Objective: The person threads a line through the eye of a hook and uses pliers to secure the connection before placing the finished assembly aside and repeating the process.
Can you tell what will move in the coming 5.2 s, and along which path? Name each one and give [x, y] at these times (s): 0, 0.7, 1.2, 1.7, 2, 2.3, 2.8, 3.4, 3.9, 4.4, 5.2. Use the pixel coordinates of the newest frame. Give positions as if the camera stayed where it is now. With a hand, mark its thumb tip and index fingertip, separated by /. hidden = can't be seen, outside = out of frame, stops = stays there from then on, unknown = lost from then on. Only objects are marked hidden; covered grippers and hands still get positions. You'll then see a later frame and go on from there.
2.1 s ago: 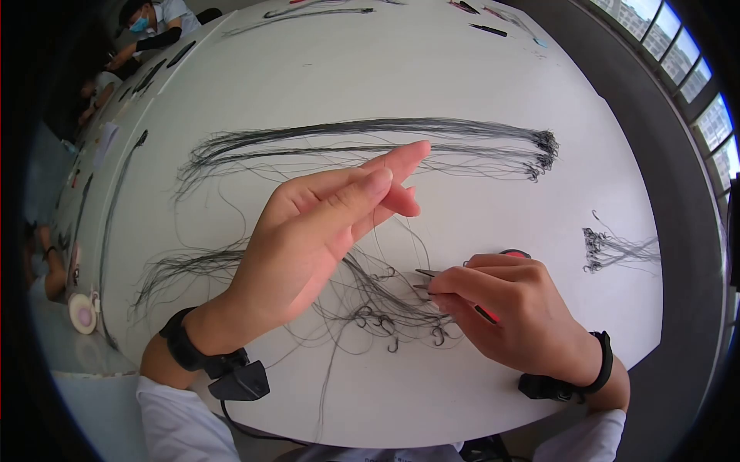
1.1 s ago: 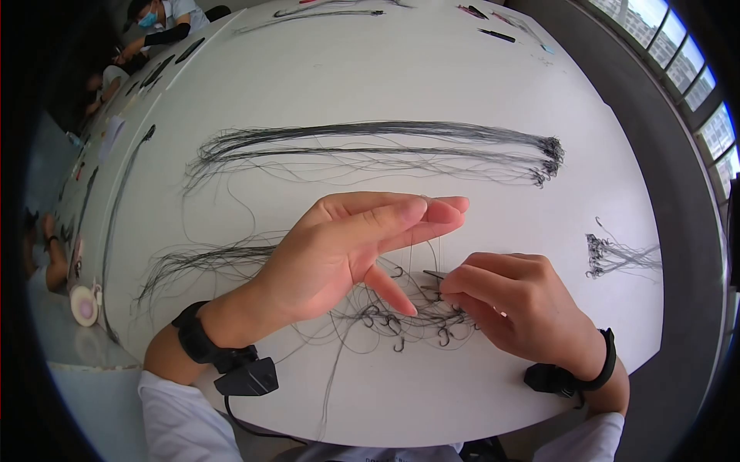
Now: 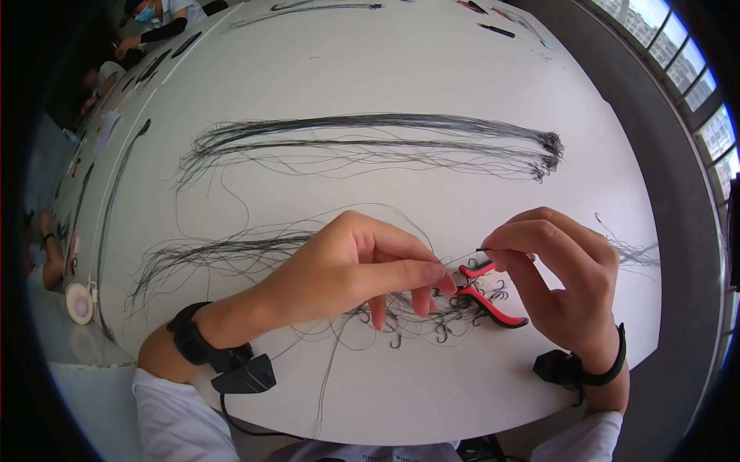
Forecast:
fishhook with thin line: [478, 251] [497, 255] [532, 193] [439, 276] [509, 215] [469, 305] [549, 214] [480, 350] [598, 411] [577, 157] [414, 356]
left hand: [432, 277]/[445, 281] [432, 274]/[454, 269] [435, 278]/[451, 284] [407, 208]/[436, 220] [404, 207]/[423, 218] [346, 146]/[372, 155] [353, 150]/[381, 160] [336, 123]/[361, 159] [419, 221]/[437, 249] [389, 212]/[415, 284] [400, 198]/[430, 214]
right hand: [498, 252]/[499, 245] [517, 251]/[511, 248] [546, 205]/[540, 199] [472, 293]/[467, 281] [528, 225]/[529, 225] [499, 316]/[491, 309] [562, 225]/[560, 223] [511, 337]/[514, 336] [599, 429]/[595, 415] [588, 165]/[586, 176] [443, 359]/[444, 356]

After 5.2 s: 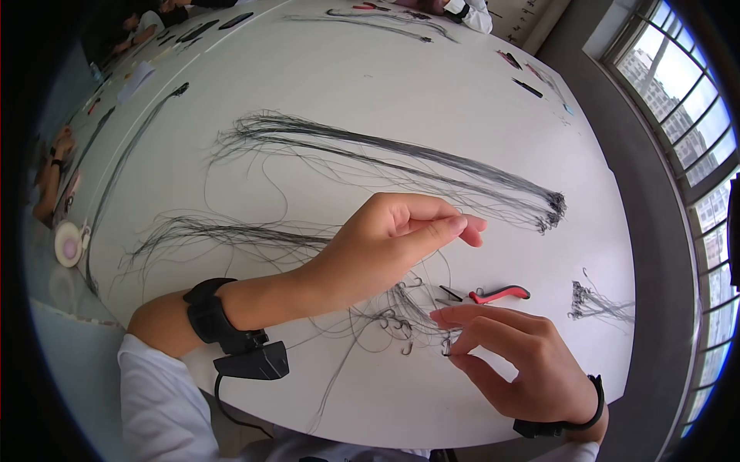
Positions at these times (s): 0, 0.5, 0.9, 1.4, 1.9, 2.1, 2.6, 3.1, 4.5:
red-handled pliers: [481, 299] [481, 299] [481, 299] [481, 299] [481, 299] [481, 299] [481, 299] [481, 299] [513, 273]
fishhook with thin line: [446, 353] [489, 345] [484, 350] [575, 231] [480, 307] [458, 323] [475, 304] [485, 291] [461, 245]
left hand: [460, 226]/[474, 243] [468, 260]/[478, 276] [470, 254]/[478, 270] [473, 291]/[475, 322] [433, 169]/[458, 209] [441, 202]/[472, 220] [474, 278]/[477, 304] [475, 293]/[481, 316] [446, 252]/[453, 257]
right hand: [463, 361]/[470, 355] [503, 349]/[507, 351] [496, 355]/[501, 360] [591, 231]/[583, 240] [500, 311]/[501, 311] [476, 333]/[476, 324] [496, 318]/[493, 295] [492, 305]/[503, 296] [502, 298]/[517, 285]

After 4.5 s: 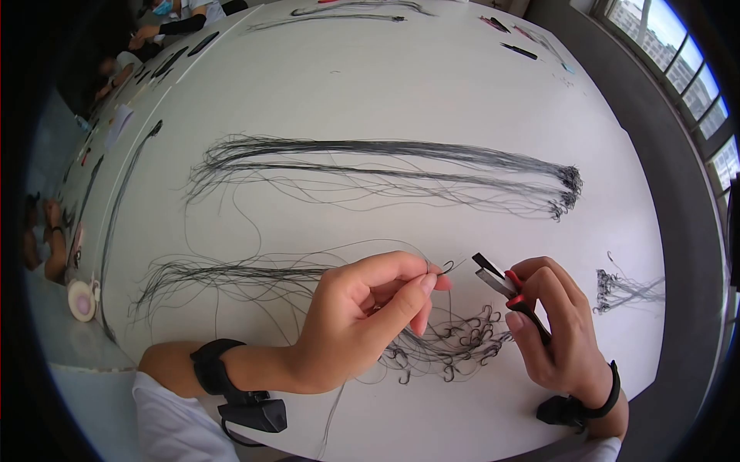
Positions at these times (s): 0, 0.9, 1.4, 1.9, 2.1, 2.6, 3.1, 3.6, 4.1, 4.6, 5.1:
red-handled pliers: [516, 293] [506, 302] [507, 302] [508, 303] [505, 291] [496, 286] [502, 292] stops
fishhook with thin line: [445, 268] [455, 284] [458, 287] [460, 288] [457, 288] [467, 328] [473, 348] [478, 358] [553, 301] [562, 224] [547, 214]
left hand: [425, 281]/[438, 282] [434, 296]/[439, 305] [432, 288]/[434, 309] [431, 288]/[431, 311] [429, 290]/[431, 310] [446, 333]/[451, 342] [453, 357]/[455, 367] [455, 363]/[455, 365] [270, 173]/[311, 178] [216, 157]/[232, 161] [203, 172]/[215, 150]
right hand: [505, 320]/[523, 305] [497, 317]/[515, 317] [500, 314]/[515, 321] [500, 314]/[516, 321] [501, 310]/[515, 308] [507, 310]/[521, 307] [484, 360]/[474, 359] [502, 350]/[490, 376] [560, 292]/[548, 304] [568, 209]/[563, 216] [566, 213]/[561, 215]

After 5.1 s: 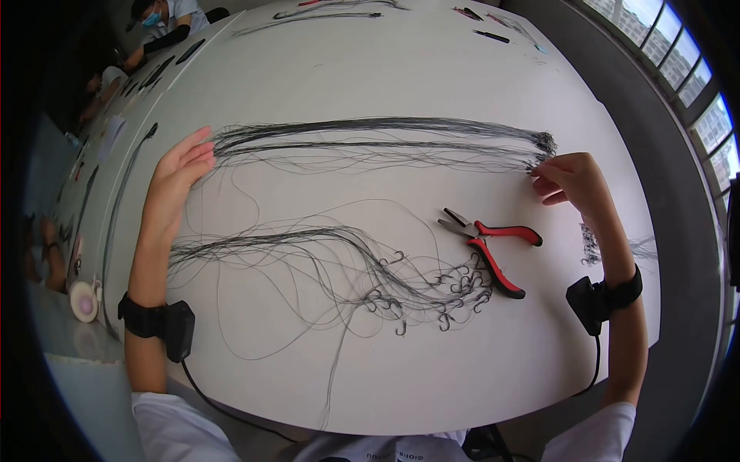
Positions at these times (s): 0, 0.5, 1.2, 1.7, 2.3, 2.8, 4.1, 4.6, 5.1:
red-handled pliers: [486, 241] [486, 241] [506, 231] [499, 226] stops
fishhook with thin line: hidden hidden hidden hidden hidden [472, 275] [446, 262] [451, 261] [449, 254]
left hand: [205, 154]/[214, 137] [248, 163]/[267, 170] [412, 284]/[424, 267] [397, 290]/[408, 283] [405, 260]/[403, 258] [409, 269]/[412, 256] [432, 264]/[433, 260] [418, 249]/[428, 244] [426, 260]/[430, 251]
right hand: [541, 168]/[536, 172] [542, 161]/[544, 169] [499, 236]/[505, 207] [474, 265]/[474, 257] [477, 280]/[479, 275] [484, 283]/[484, 277] [465, 271]/[456, 253] stops

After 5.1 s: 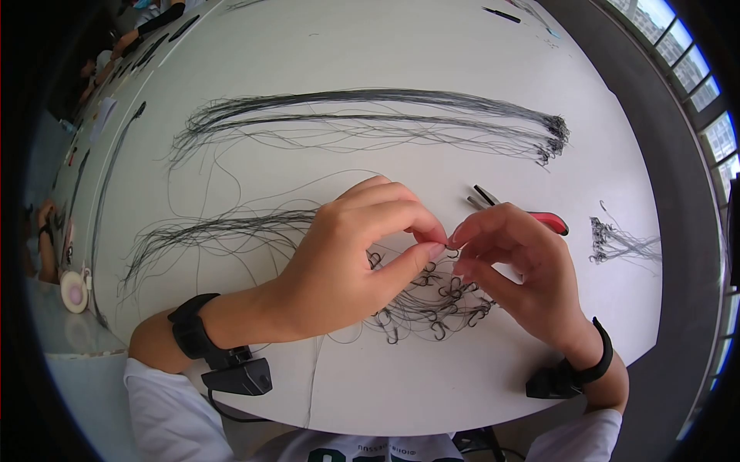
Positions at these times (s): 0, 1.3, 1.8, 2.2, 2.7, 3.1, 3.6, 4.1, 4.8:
fishhook with thin line: [451, 247] [460, 262] [462, 270] [456, 277] [456, 266] [522, 356] [588, 208] [420, 343] [462, 286]
left hand: [423, 252]/[429, 243] [436, 273]/[439, 264] [438, 271]/[440, 270] [438, 271]/[439, 274] [364, 117]/[457, 149] [439, 262]/[444, 281] [433, 277]/[452, 311] [426, 222]/[458, 232] [442, 296]/[457, 318]
right hand: [467, 266]/[462, 241] [472, 268]/[474, 259] [476, 272]/[466, 281] [473, 274]/[463, 290] [474, 266]/[482, 266] [517, 391]/[517, 375] [611, 200]/[592, 232] [445, 344]/[432, 337] [477, 290]/[474, 272]

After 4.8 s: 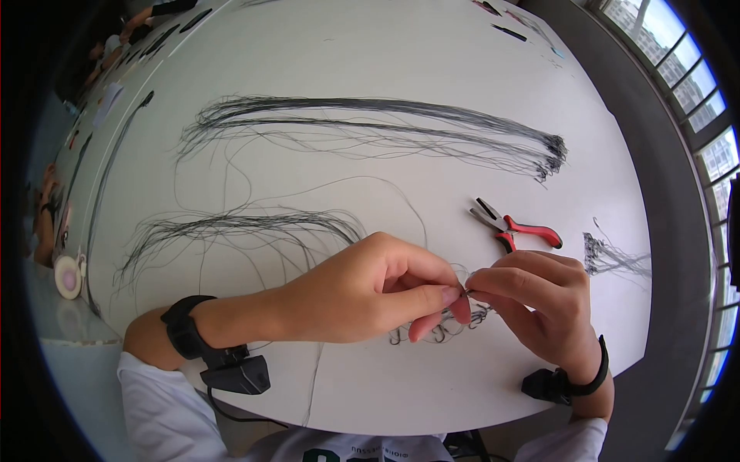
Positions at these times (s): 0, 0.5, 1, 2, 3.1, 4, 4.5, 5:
red-handled pliers: [513, 232] [513, 232] [514, 233] [488, 262] [490, 260] [495, 246] stops
fishhook with thin line: [466, 290] [466, 288] [432, 213] [438, 232] [446, 236] [461, 288] [464, 290] [544, 194]
left hand: [449, 298]/[461, 319] [451, 296]/[459, 315] [414, 227]/[425, 248] [429, 239]/[442, 260] [429, 235]/[432, 262] [449, 292]/[446, 317] [447, 280]/[449, 298] [299, 90]/[333, 106]
right hand: [479, 294]/[478, 277] [483, 289]/[482, 276] [511, 257]/[527, 251] [482, 273]/[500, 279] [488, 269]/[506, 278] [469, 304]/[467, 301] [475, 297]/[468, 308] [552, 191]/[541, 207]

